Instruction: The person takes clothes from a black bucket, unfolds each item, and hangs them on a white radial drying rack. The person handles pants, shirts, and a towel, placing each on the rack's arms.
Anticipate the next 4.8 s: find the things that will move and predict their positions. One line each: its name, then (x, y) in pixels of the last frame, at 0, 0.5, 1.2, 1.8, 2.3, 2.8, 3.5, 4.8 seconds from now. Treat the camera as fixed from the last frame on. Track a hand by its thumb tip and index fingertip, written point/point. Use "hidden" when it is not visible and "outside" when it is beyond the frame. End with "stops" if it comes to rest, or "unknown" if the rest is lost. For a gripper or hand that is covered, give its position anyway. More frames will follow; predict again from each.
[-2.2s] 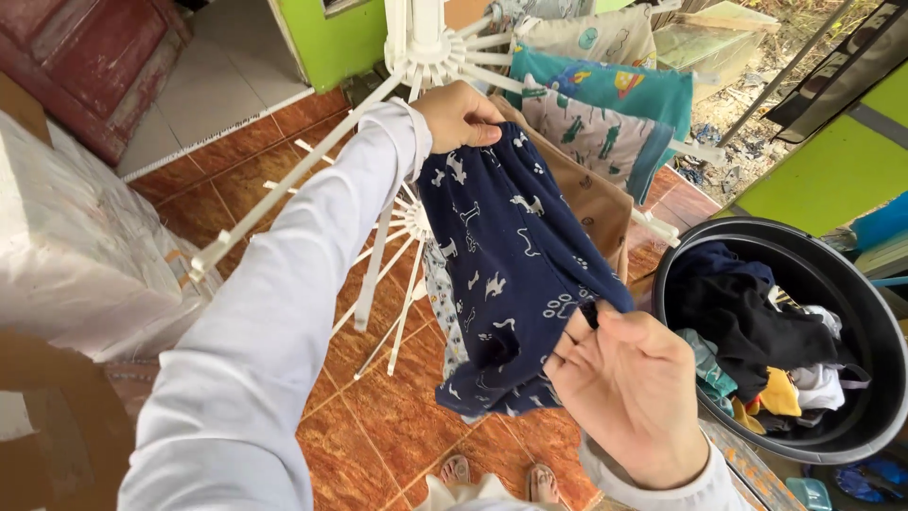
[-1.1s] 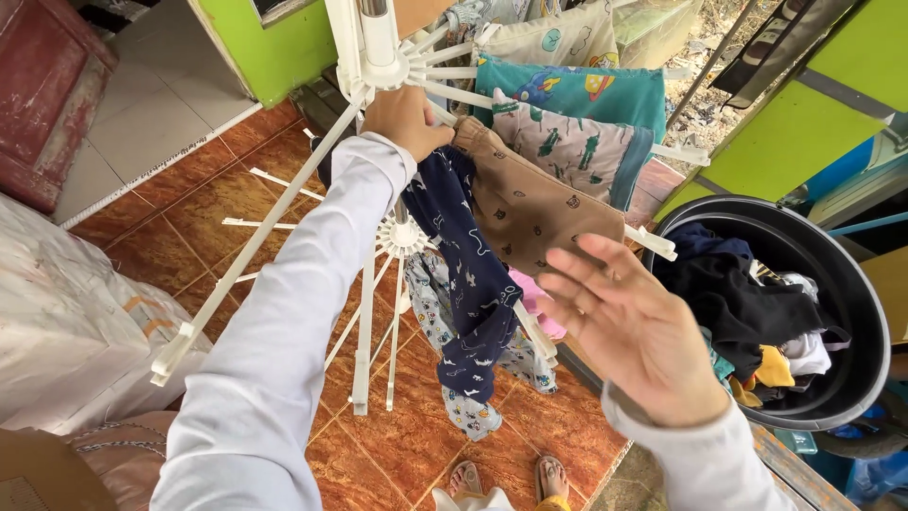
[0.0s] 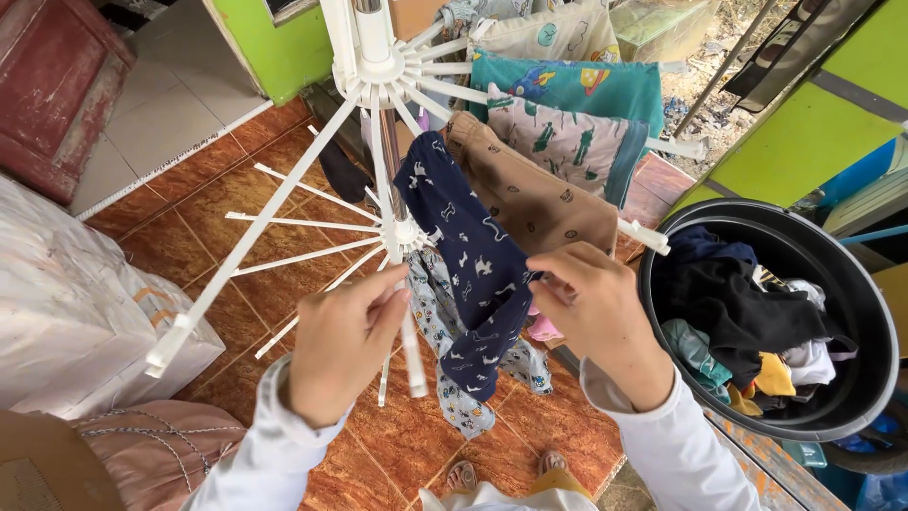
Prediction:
navy dog-print pants: (465, 263) (538, 193) (547, 222) stops
white radial drying rack: (386, 149) (406, 152) (401, 155) (399, 163) (397, 162) (398, 159) (392, 152) (516, 206)
left hand: (407, 298)/(412, 279) (579, 226)/(574, 216) (511, 252)/(507, 239) (491, 272)/(462, 248) (480, 269)/(458, 247) (456, 209)/(426, 205) (365, 332)/(361, 323) (739, 351)/(684, 302)
right hand: (539, 282)/(524, 264) (637, 178)/(630, 162) (392, 52)/(369, 26) (354, 30)/(360, 26) (357, 88)/(357, 62) (348, 66)/(331, 52) (378, 163)/(347, 127) (729, 403)/(720, 369)

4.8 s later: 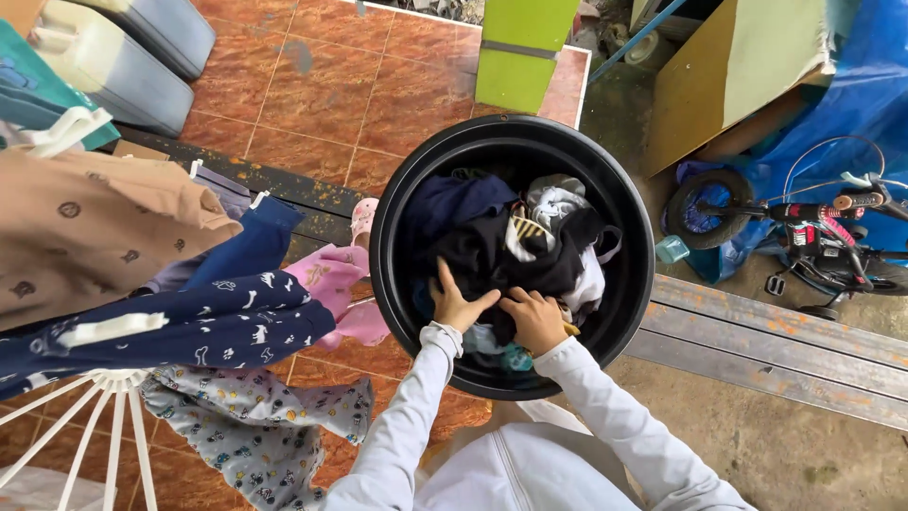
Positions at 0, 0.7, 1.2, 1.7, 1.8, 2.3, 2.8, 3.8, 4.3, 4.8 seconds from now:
black garment: (490, 263) (487, 275) (497, 249) (500, 301) (503, 302) (498, 307) (497, 318) (495, 199) (491, 159) (491, 160)
plain navy garment: (457, 206) (445, 220) (505, 316) (525, 361) (528, 366) (509, 369) (459, 320) (412, 263) hidden hidden
pale gray and cream garment: (550, 206) (550, 206) (550, 206) (550, 206) (541, 199) (522, 244) (482, 234) (495, 165) stops
mustard yellow garment: hidden hidden hidden hidden hidden hidden hidden (547, 258) (528, 194) (528, 194)
left hand: (499, 294)/(440, 259) (500, 303)/(480, 279) (517, 337)/(505, 285) (478, 369)/(490, 364) (474, 374)/(487, 368) (474, 364)/(478, 354) (434, 304)/(404, 242) (487, 276)/(492, 247) (445, 225)/(439, 201) (446, 229)/(436, 204)
right hand: (520, 335)/(502, 306) (480, 239)/(467, 216) (512, 313)/(521, 320) (495, 222)/(495, 205) (511, 230)/(531, 169) (507, 267)/(523, 255) (462, 275)/(467, 252) (522, 250)/(533, 224) (555, 280)/(564, 270) (545, 328)/(546, 330)

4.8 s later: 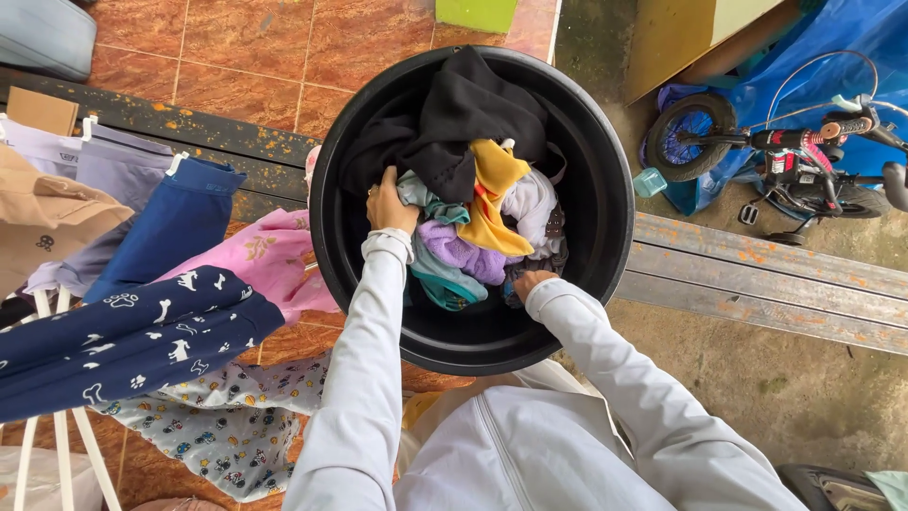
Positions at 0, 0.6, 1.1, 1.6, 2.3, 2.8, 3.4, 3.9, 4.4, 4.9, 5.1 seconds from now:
gray dinosaur T-shirt: (536, 267) (495, 327) (306, 419) outside outside outside outside outside outside outside outside
black garment: (457, 125) (390, 454) stops
left hand: (411, 197)/(397, 168) (487, 328)/(485, 277) (259, 436)/(241, 370) outside outside outside outside outside outside outside outside
right hand: (526, 292)/(527, 294) (521, 287)/(526, 292) (410, 208)/(411, 185) outside outside outside outside outside outside outside outside

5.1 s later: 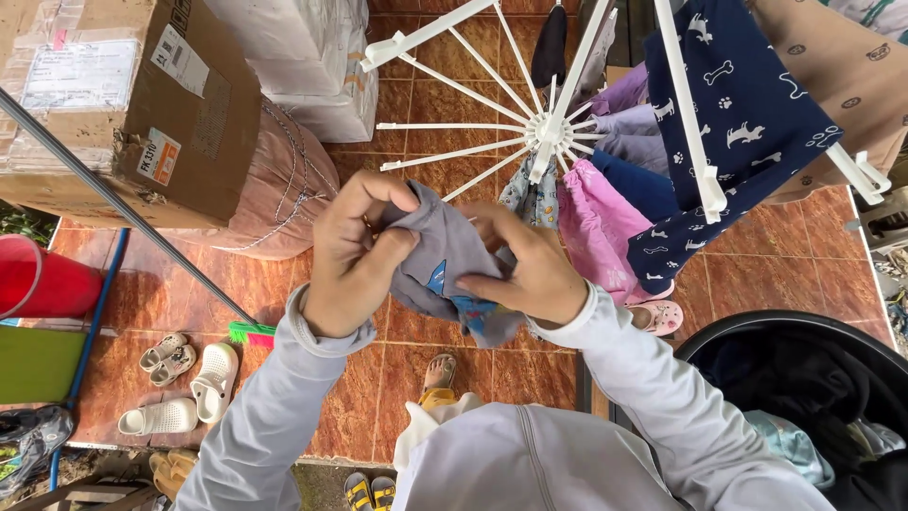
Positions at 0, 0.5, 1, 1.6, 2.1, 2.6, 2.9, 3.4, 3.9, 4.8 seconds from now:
gray dinosaur T-shirt: (447, 270) (488, 282) (619, 328) (665, 343) (637, 332) (615, 210) (607, 166) (602, 164) (601, 163) (589, 162)
left hand: (411, 227)/(414, 207) (423, 219)/(410, 203) (606, 285)/(626, 254) (509, 338)/(527, 319) (453, 350)/(481, 294) unknown
right hand: (462, 279)/(462, 205) (609, 323)/(600, 331) (635, 306)/(632, 261) (812, 318)/(814, 297) outside unknown

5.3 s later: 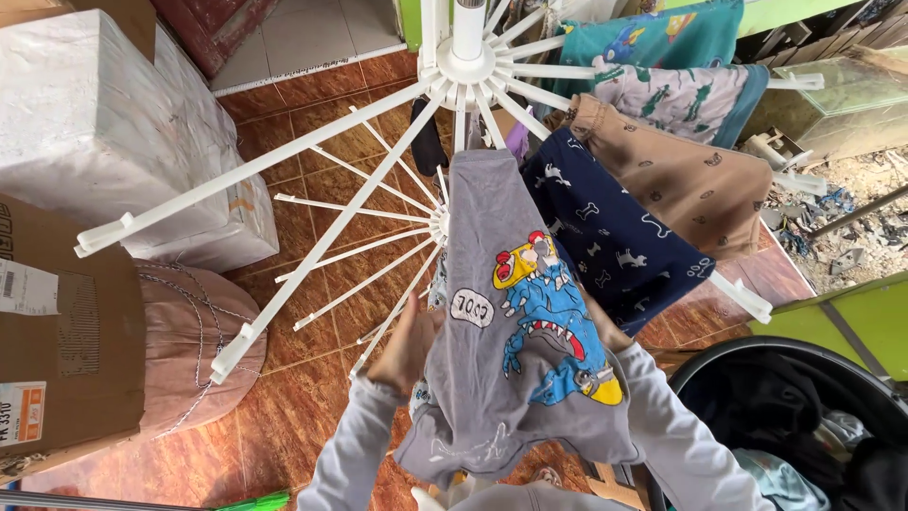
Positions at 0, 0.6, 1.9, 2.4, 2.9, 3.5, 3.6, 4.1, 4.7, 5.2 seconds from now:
white radial drying rack: (461, 128) (461, 128) (461, 128) (461, 128) (461, 128) (458, 129) (464, 126) (463, 169) (454, 190) (454, 190)
gray dinosaur T-shirt: (511, 312) (515, 363) (510, 324) (503, 313) (510, 313) (687, 217) stops
teal printed shirt: (777, 476) (777, 476) (777, 476) (777, 476) (777, 476) (777, 476) (777, 476) (777, 476) (777, 476) (714, 490)
left hand: (417, 291)/(460, 296) (425, 420)/(434, 386) (450, 233)/(475, 235) (420, 180)/(427, 173) (410, 232)/(419, 229) (360, 378)/(318, 359) (399, 391)/(376, 367) (624, 358)/(650, 336) (714, 406)/(702, 365) (682, 499)/(657, 487)
right hand: (617, 277)/(557, 254) (642, 377)/(594, 328) (540, 221)/(508, 230) (533, 224)/(509, 224) (546, 270)/(522, 267) (600, 422)/(607, 371) (641, 401)/(654, 365) (815, 372)/(838, 356) (865, 472)/(876, 464) (767, 510)/(777, 499)

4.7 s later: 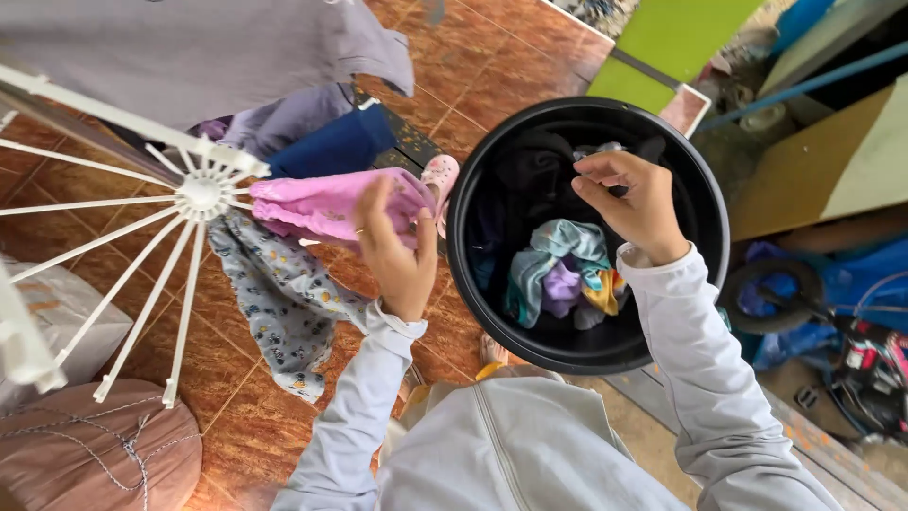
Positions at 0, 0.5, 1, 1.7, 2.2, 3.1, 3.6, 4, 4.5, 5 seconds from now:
teal printed shirt: (550, 258) (543, 270) (591, 233) (413, 291) (321, 340) (377, 284) (383, 329) (406, 300) (403, 291) (395, 299)
left hand: (423, 208)/(380, 179) (536, 287)/(521, 290) (588, 182)/(574, 197) (341, 345)/(336, 283) (197, 377)/(242, 386) (372, 439)/(320, 351) (303, 283)/(295, 262) (351, 301)/(336, 263) (353, 323)/(345, 307) (356, 345)/(331, 309)
right hand: (572, 181)/(576, 168) (578, 254)/(578, 241) (685, 165)/(677, 141) (363, 226)/(372, 214) (270, 362)/(255, 313) (259, 248)/(257, 235) (352, 382)/(340, 292) (363, 269)/(371, 271) (380, 273)/(376, 268) (371, 280)/(364, 280)

